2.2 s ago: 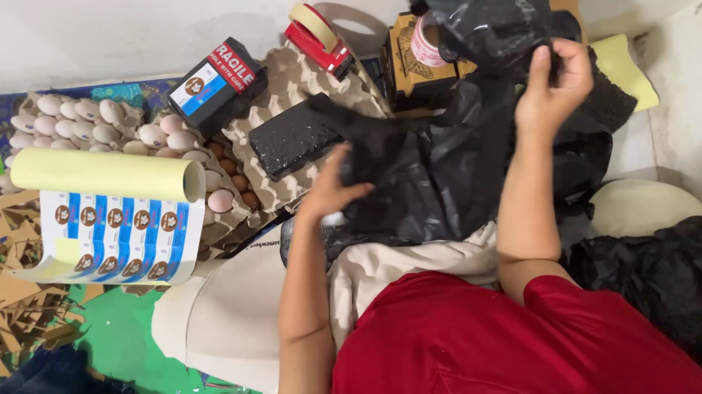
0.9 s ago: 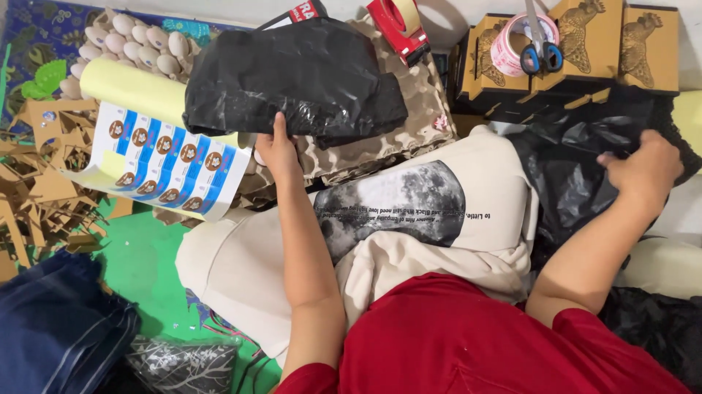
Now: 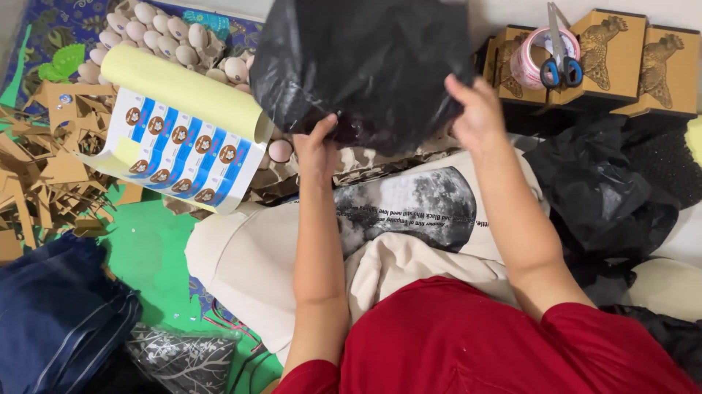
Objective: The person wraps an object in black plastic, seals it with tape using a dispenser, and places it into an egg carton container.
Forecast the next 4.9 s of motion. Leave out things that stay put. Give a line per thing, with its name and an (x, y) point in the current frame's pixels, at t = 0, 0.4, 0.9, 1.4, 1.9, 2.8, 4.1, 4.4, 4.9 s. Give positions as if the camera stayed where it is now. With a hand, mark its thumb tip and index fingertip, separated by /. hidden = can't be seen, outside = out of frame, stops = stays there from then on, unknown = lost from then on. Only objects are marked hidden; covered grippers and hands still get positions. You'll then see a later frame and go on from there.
black plastic sheet: (362, 68) (359, 81) (339, 102) (341, 73) (331, 77) (351, 78) (371, 143) stops
black bubble-wrapped box: (367, 124) (367, 124) (379, 122) (390, 120) (400, 118) (501, 49) (371, 107) stops
left hand: (336, 113)/(321, 100) (290, 109)/(273, 95) (309, 118)/(315, 129) (227, 129)/(236, 125) (256, 110)/(244, 114) (364, 138)/(352, 131) (298, 126)/(287, 117) (303, 101)/(264, 82) (281, 67)/(278, 68)
right hand: (446, 73)/(452, 73) (408, 129)/(406, 127) (383, 175)/(352, 132) (456, 46)/(459, 51) (394, 141)/(415, 93) (482, 84)/(554, 64) (384, 135)/(404, 73) stops

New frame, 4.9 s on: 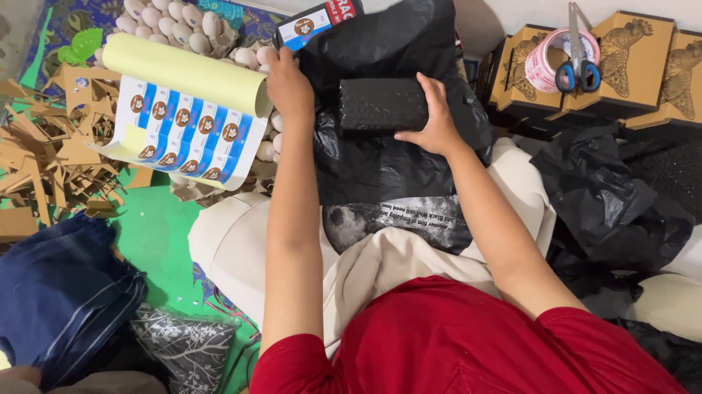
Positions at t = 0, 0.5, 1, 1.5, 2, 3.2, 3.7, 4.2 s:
black plastic sheet: (384, 140) (386, 136) (379, 144) (384, 138) (387, 139) (375, 87) stops
black bubble-wrapped box: (382, 106) (383, 105) (381, 106) (384, 105) (385, 105) (376, 122) stops
left hand: (294, 60)/(291, 61) (279, 43)/(270, 15) (311, 120)/(294, 119) (300, 102)/(299, 104) (268, 88)/(278, 99) (300, 101)/(283, 80) (302, 103)/(298, 95) (299, 110)/(299, 94)
right hand: (395, 135)/(417, 74) (396, 134)/(417, 73) (395, 135)/(416, 74) (399, 139)/(419, 73) (399, 135)/(418, 76) (394, 152)/(410, 81) (442, 28)/(467, 1) (443, 21)/(456, 4)

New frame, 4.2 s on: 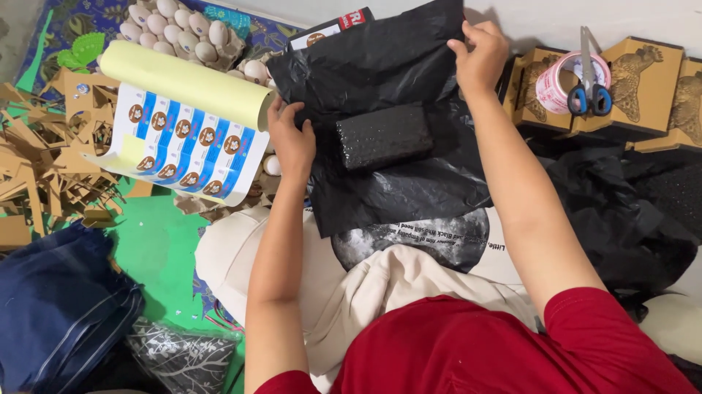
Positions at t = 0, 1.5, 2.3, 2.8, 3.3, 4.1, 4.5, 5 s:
black plastic sheet: (382, 101) (377, 105) (373, 99) (373, 96) (369, 93) (372, 98) (366, 98) (365, 102)
left hand: (304, 121)/(303, 105) (376, 206)/(378, 182) (375, 166)/(369, 165) (371, 172)/(370, 155) (356, 161)/(355, 156) (317, 158)/(320, 152) (367, 178)/(356, 157) (389, 176)/(382, 176)
right hand: (449, 36)/(463, 20) (412, 174)/(383, 128) (405, 160)/(404, 97) (441, 151)/(427, 148) (432, 135)/(429, 135) (427, 114)/(426, 116) (380, 121)/(379, 95) (393, 162)/(359, 110)

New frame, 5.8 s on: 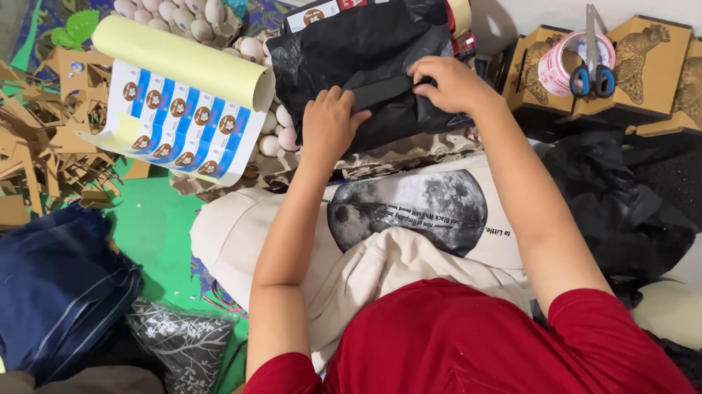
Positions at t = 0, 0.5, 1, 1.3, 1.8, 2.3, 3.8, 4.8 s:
black plastic sheet: (371, 74) (370, 79) (362, 76) (368, 75) (367, 79) (370, 85) (375, 106) (363, 102)
left hand: (367, 114)/(346, 111) (297, 116)/(300, 109) (274, 106)/(267, 92) (346, 108)/(317, 75) (362, 113)/(347, 103) (374, 120)/(346, 110) (355, 115)/(348, 94) (395, 131)/(387, 103)
right hand: (416, 88)/(419, 93) (409, 75)/(413, 77) (412, 75)/(413, 76) (413, 78)/(411, 77) (410, 86)/(408, 83) (383, 104)/(393, 97) (397, 96)/(394, 94) (360, 83)/(365, 36)

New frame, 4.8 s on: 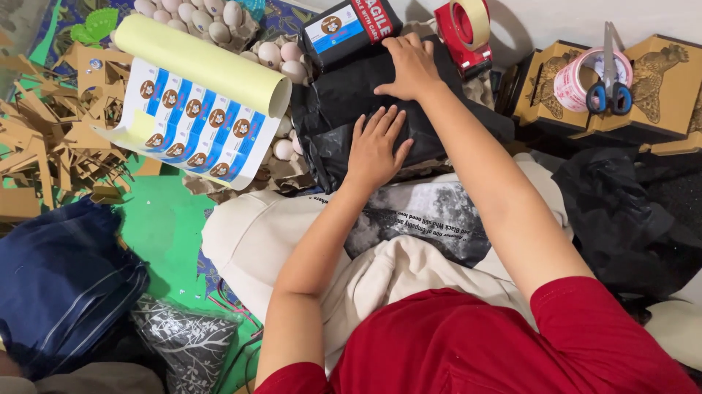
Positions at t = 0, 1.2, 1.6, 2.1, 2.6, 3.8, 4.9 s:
black plastic sheet: (378, 109) (399, 137) (399, 134) (404, 133) (401, 135) (396, 139) (399, 133)
left hand: (410, 139)/(403, 112) (394, 133)/(394, 127) (380, 139)/(380, 125) (380, 141)/(378, 126) (363, 137)/(347, 127) (315, 143)/(289, 108) (408, 166)/(412, 132)
right hand: (376, 90)/(383, 44) (401, 113)/(408, 118) (412, 130)/(407, 134) (424, 130)/(412, 129) (420, 133)/(412, 129) (420, 130)/(415, 129) (416, 133)/(418, 130)

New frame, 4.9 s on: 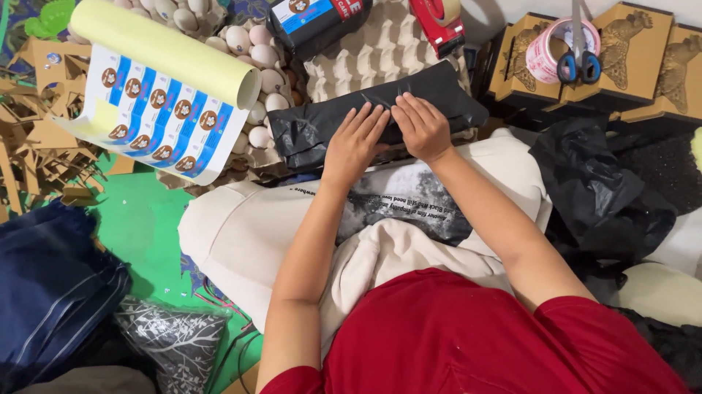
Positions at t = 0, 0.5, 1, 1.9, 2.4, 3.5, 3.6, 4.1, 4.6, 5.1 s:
left hand: (387, 147)/(388, 112) (387, 134)/(384, 111) (388, 134)/(384, 114) (397, 137)/(389, 106) (389, 131)/(387, 106) stops
right hand: (392, 111)/(393, 108) (398, 101)/(397, 112) (397, 107)/(399, 113) (388, 126)/(399, 121) (483, 29)/(471, 31) (458, 35)/(458, 48) (456, 36)/(456, 49) (453, 45)/(456, 49) (454, 48)/(460, 49) (457, 49)/(462, 51)

